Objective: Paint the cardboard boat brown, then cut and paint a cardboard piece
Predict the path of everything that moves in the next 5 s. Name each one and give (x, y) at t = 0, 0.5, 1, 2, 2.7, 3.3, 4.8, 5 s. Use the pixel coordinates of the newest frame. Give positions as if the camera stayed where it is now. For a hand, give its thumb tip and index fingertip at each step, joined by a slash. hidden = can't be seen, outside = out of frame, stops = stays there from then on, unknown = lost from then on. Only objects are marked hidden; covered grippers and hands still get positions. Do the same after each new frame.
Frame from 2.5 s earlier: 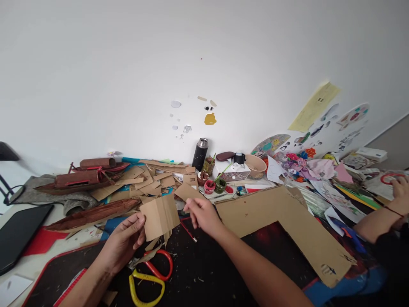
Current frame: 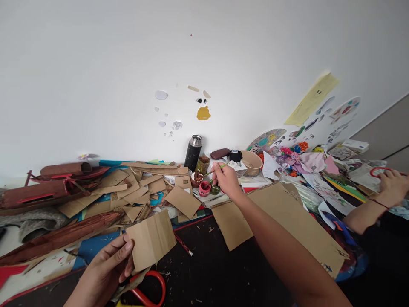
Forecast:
thin green paintbrush: (214, 171) (211, 176) (209, 175) (208, 171) (214, 166) (218, 172) (184, 217) (180, 225)
left hand: (136, 239)/(131, 253) (137, 239)/(134, 251) (138, 240)/(135, 252) (138, 240)/(134, 251) (139, 240)/(135, 250) (140, 239)/(135, 252) (147, 238)/(147, 230) (147, 237)/(147, 225)
right hand: (214, 162)/(212, 172) (210, 163)/(209, 173) (206, 165)/(206, 174) (206, 163)/(205, 172) (217, 157)/(214, 166) (221, 161)/(218, 171) (195, 205)/(189, 218) (191, 208)/(185, 223)

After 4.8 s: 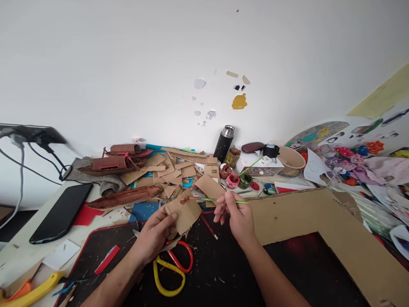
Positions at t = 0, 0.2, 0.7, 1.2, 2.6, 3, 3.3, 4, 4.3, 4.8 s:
thin green paintbrush: (216, 200) (212, 206) (216, 203) (214, 202) (217, 202) (216, 199) (212, 201) (207, 199) (204, 202) (207, 196)
left hand: (181, 212)/(180, 206) (181, 211)/(180, 201) (174, 211)/(172, 197) (174, 213)/(171, 200) (168, 207)/(172, 193) (170, 207)/(174, 193) (171, 208)/(175, 195) (174, 212)/(179, 194) (176, 215)/(180, 197) (178, 216)/(180, 205)
right hand: (226, 192)/(218, 204) (222, 194)/(214, 208) (227, 194)/(219, 206) (224, 193)/(217, 205) (226, 194)/(219, 207) (225, 192)/(218, 205) (219, 190)/(213, 203) (216, 187)/(209, 200) stops

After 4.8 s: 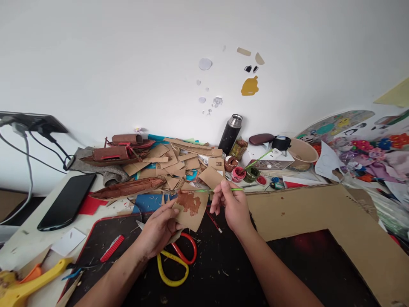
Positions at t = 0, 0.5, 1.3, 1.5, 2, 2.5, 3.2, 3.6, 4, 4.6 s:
thin green paintbrush: (212, 191) (215, 188) (218, 186) (216, 188) (214, 188) (219, 186) stops
right hand: (222, 181)/(214, 194) (227, 180)/(219, 192) (231, 175)/(223, 185) (229, 177)/(222, 189) (229, 177)/(221, 188) (231, 176)/(224, 187) (232, 176)/(224, 187) (233, 176)/(225, 186) stops

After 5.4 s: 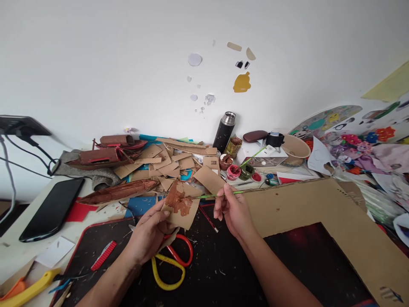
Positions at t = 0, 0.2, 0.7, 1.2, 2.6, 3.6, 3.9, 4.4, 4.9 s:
thin green paintbrush: (214, 195) (213, 190) (214, 195) (214, 192) (214, 189) (213, 186) (219, 188) stops
left hand: (174, 211)/(176, 190) (174, 211)/(175, 191) (173, 213)/(177, 194) (174, 214)/(177, 194) (173, 213)/(177, 199) (174, 214)/(177, 202) (173, 213)/(175, 201) stops
right hand: (225, 182)/(218, 194) (228, 182)/(219, 192) (227, 181)/(220, 194) (228, 180)/(220, 191) (229, 179)/(221, 190) (228, 177)/(220, 187) (231, 178)/(224, 189) (231, 178)/(224, 188) (235, 178)/(227, 189)

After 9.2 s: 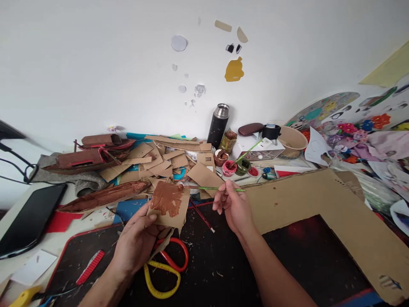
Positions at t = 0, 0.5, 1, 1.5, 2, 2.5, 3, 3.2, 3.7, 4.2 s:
creased cardboard piece: (169, 204) (168, 202) (169, 204) (169, 204) (170, 204) (165, 202) (164, 201) (164, 201) (161, 199) (161, 199)
left hand: (160, 212)/(164, 197) (159, 211)/(163, 197) (160, 211)/(165, 197) (159, 212)/(165, 197) (160, 213)/(165, 197) (156, 211)/(159, 196) (155, 209)/(156, 194) (154, 209)/(155, 194) stops

